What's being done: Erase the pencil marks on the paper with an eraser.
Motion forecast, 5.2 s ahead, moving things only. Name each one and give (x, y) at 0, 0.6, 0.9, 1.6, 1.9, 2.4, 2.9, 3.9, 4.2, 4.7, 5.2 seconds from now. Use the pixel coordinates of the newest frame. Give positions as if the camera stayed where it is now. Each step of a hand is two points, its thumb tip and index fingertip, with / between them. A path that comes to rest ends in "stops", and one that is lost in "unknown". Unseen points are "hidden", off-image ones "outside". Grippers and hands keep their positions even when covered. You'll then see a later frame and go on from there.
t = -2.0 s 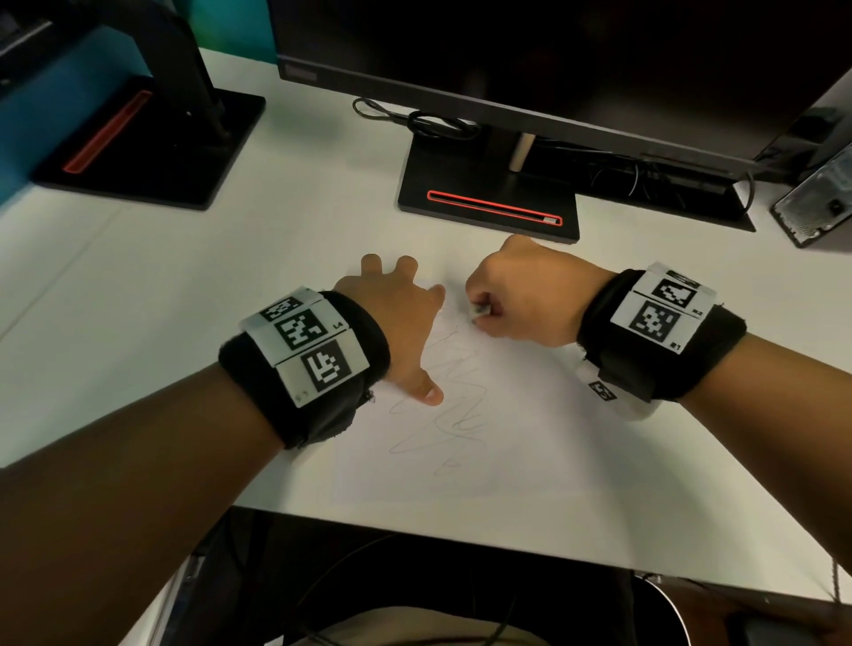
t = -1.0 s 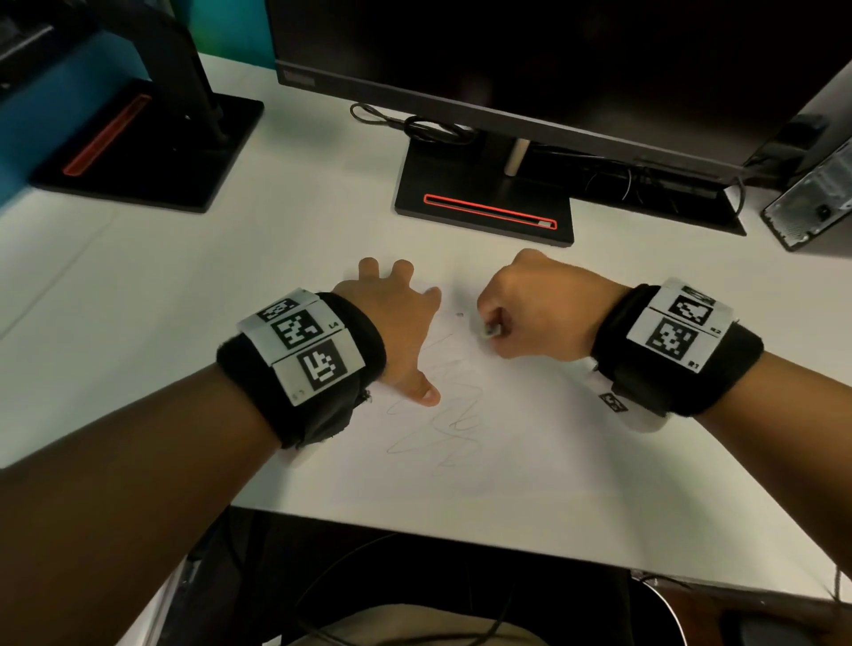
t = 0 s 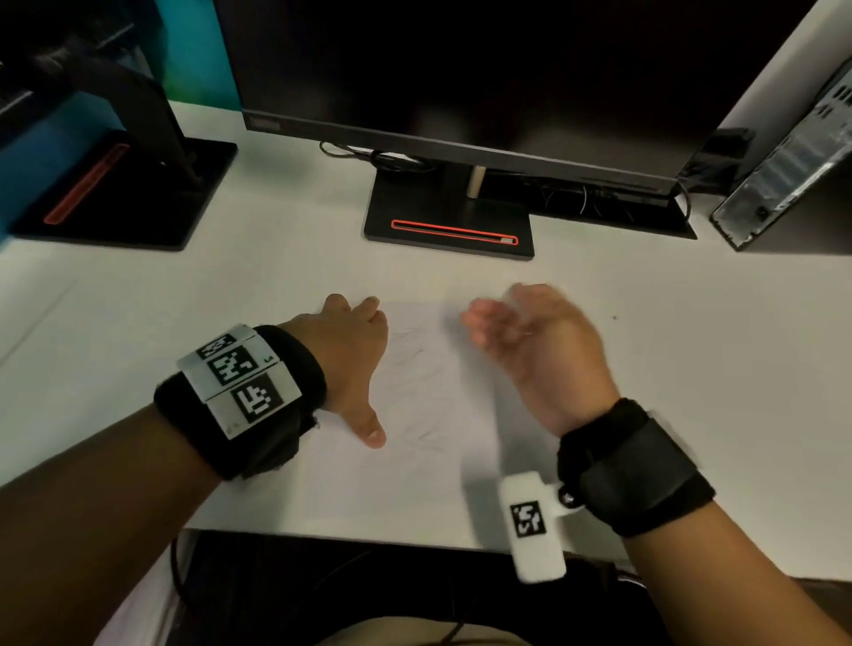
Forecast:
small white eraser: hidden (461, 378) (468, 347) (446, 334) (447, 339) (448, 331) (438, 372) (455, 359) (453, 376) (466, 367) (458, 394)
left hand: (378, 446)/(369, 332) (390, 462)/(405, 325) (396, 463)/(407, 321) (399, 464)/(393, 316) (399, 465)/(392, 318) (400, 465)/(393, 319) (402, 465)/(393, 318) (407, 462)/(392, 318) (407, 462)/(390, 318) (409, 464)/(424, 332) (392, 498)/(445, 357)
right hand: (510, 297)/(514, 300) (454, 369)/(461, 377) (465, 348)/(478, 362) (443, 332)/(472, 339) (446, 337)/(471, 339) (444, 334)/(459, 336) (437, 374)/(451, 376) (450, 365)/(473, 369) (448, 379)/(473, 387) (462, 377)/(485, 385) (451, 403)/(467, 406)

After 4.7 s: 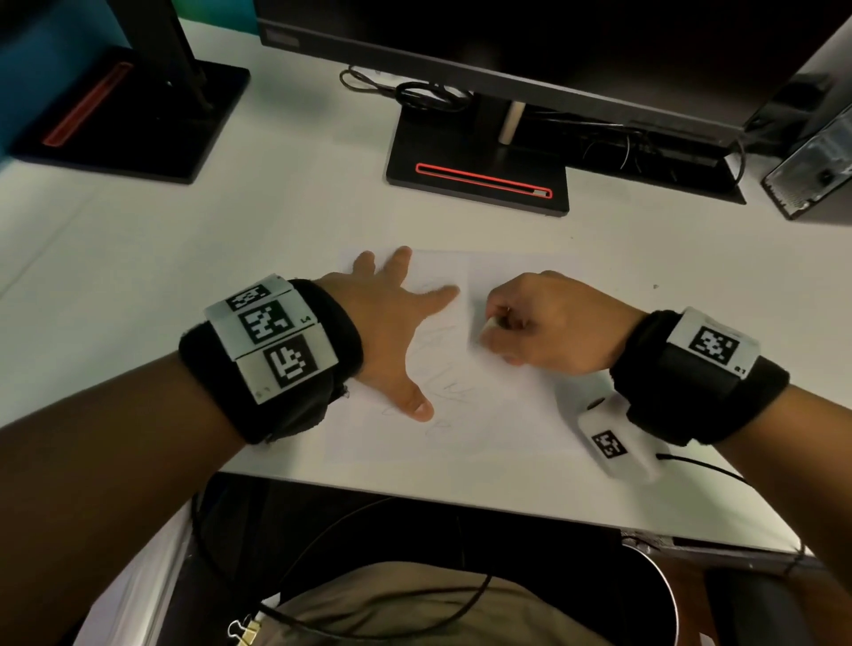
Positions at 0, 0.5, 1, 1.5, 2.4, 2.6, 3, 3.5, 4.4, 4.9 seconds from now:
small white eraser: (490, 325) (481, 352) (473, 417) (502, 364) (459, 406) (441, 429) (442, 417) (475, 350) (474, 384) (480, 336)
left hand: (427, 420)/(447, 286) (408, 452)/(468, 314) stops
right hand: (486, 335)/(510, 345) (473, 361)/(490, 365) (469, 423)/(483, 426) (493, 373)/(516, 379) (450, 415)/(465, 419) (433, 434)/(446, 440) (436, 425)/(453, 431) (467, 353)/(499, 361) (464, 384)/(508, 397) (467, 340)/(511, 362)

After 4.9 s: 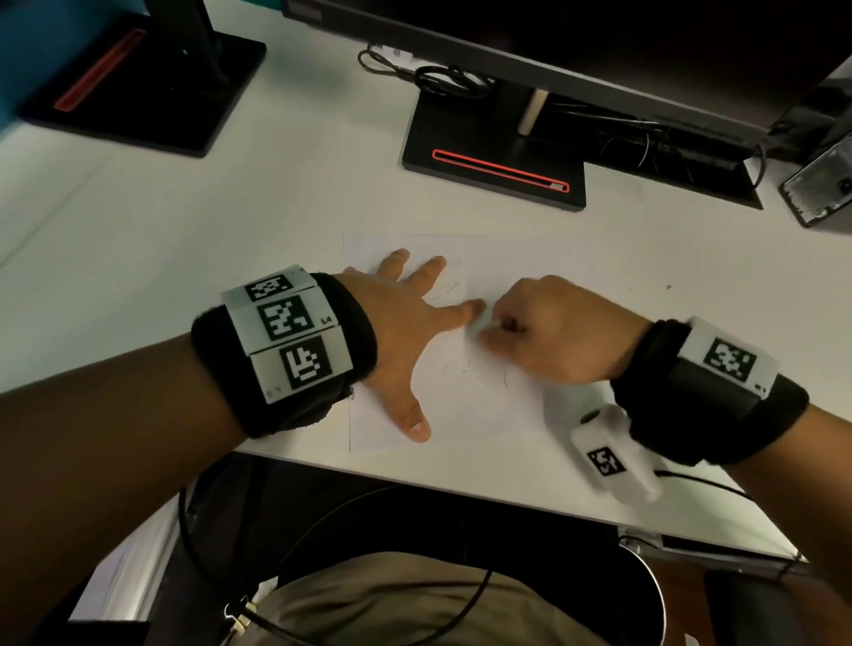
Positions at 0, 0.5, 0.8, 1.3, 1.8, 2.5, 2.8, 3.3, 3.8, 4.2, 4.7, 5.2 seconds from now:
small white eraser: (493, 326) (477, 322) (468, 330) hidden hidden hidden hidden hidden hidden hidden (461, 303) (513, 347)
left hand: (419, 442)/(476, 299) (414, 443)/(468, 294) (417, 442)/(442, 274) (419, 442)/(438, 272) (417, 443)/(427, 265) (419, 445)/(425, 266) (416, 443)/(425, 266) (417, 441)/(424, 263) (415, 441)/(425, 264) (411, 424)/(423, 268) (404, 394)/(397, 252) (389, 418)/(398, 251)
right hand: (479, 330)/(523, 354) (469, 326)/(516, 347) (459, 332)/(508, 349) (456, 316)/(503, 334) (457, 290)/(502, 307) (458, 266)/(499, 283) (453, 261)/(496, 277) (441, 274)/(486, 288) (450, 254)/(491, 268) (469, 239)/(497, 264) (447, 297)/(464, 318) (506, 335)/(482, 354)

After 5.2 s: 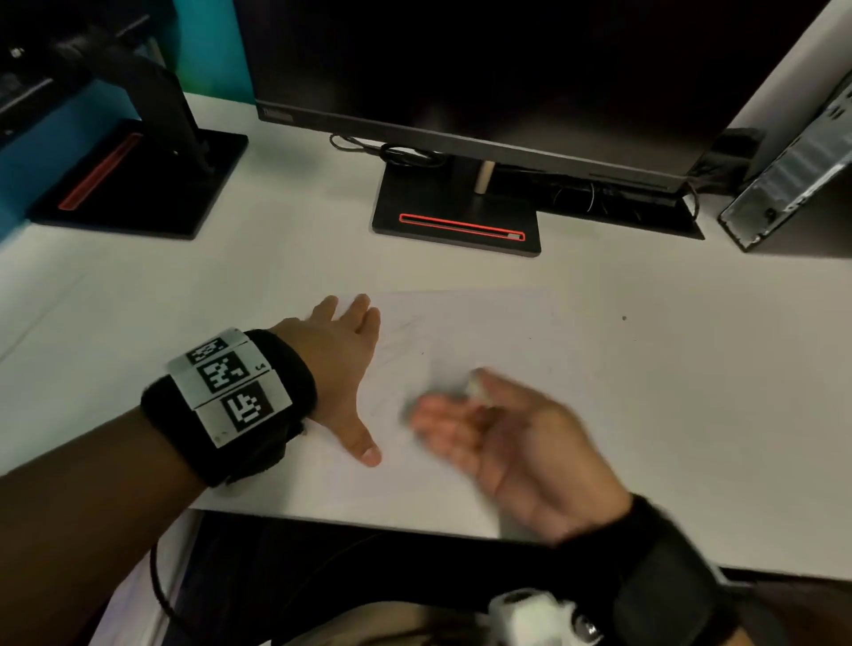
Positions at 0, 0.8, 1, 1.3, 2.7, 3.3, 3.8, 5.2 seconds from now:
small white eraser: (475, 389) (574, 347) (604, 332) (439, 363) (448, 314) (442, 341) (431, 313) (408, 308)
left hand: (370, 466)/(371, 308) (338, 474)/(372, 308) (339, 473)/(372, 309) (338, 476)/(370, 310) (379, 441)/(372, 315) (380, 438)/(382, 312) stops
right hand: (468, 379)/(449, 398) (565, 344)/(558, 349) (599, 326)/(598, 348) (434, 350)/(398, 378) (450, 308)/(458, 326) (437, 334)/(465, 361) (429, 313)/(449, 334) (406, 307)/(426, 324)

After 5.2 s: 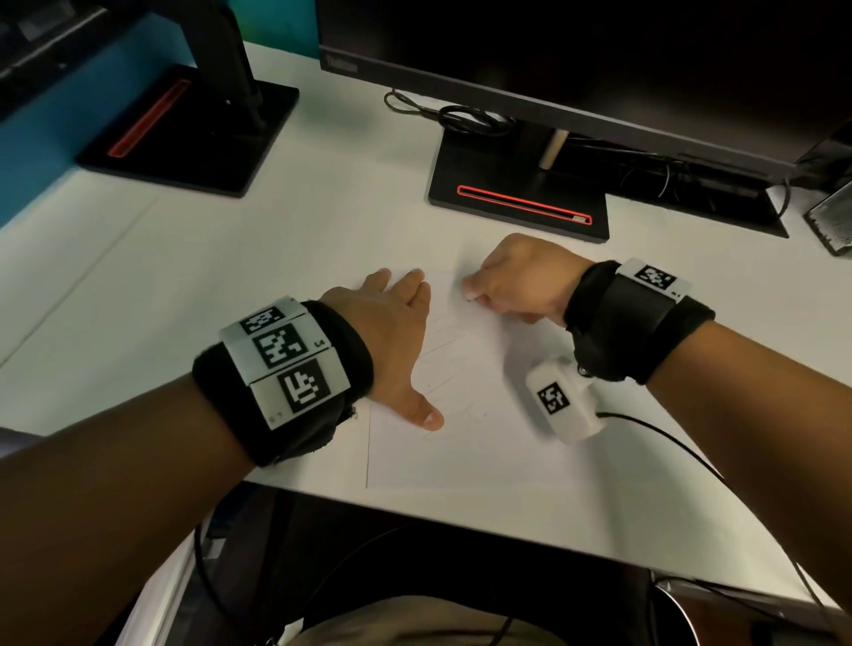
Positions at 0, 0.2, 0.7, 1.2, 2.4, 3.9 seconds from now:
small white eraser: (467, 289) hidden hidden hidden (621, 268) (590, 266)
white paper sheet with pencil marks: (501, 380) (501, 380) (501, 380) (501, 380) (501, 380) (515, 399)
left hand: (438, 424)/(422, 283) (439, 424)/(422, 282) (438, 425)/(421, 282) (438, 427)/(421, 282) (413, 433)/(422, 283) (390, 464)/(424, 294)
right hand: (464, 288)/(486, 308) (453, 297)/(478, 315) (454, 305)/(485, 325) (466, 308)/(495, 329) (610, 265)/(605, 272) (588, 266)/(578, 273)

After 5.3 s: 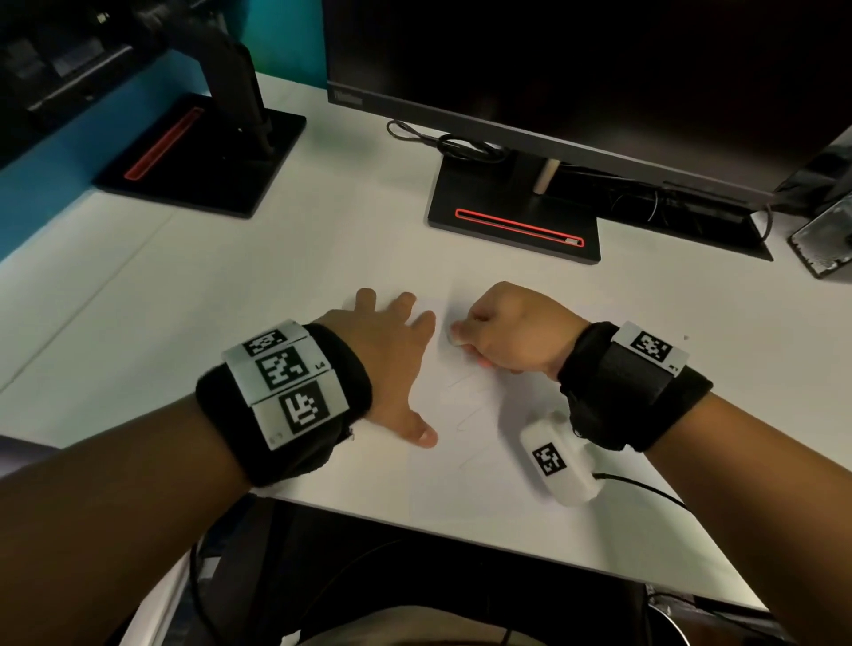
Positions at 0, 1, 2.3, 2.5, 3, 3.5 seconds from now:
small white eraser: (454, 334) (455, 334) (471, 335) (454, 349) (467, 346) (480, 343)
right hand: (450, 329)/(472, 364) (449, 331)/(484, 349) (462, 321)/(499, 343) (451, 334)/(489, 357) (440, 332)/(480, 356) (478, 329)/(520, 351)

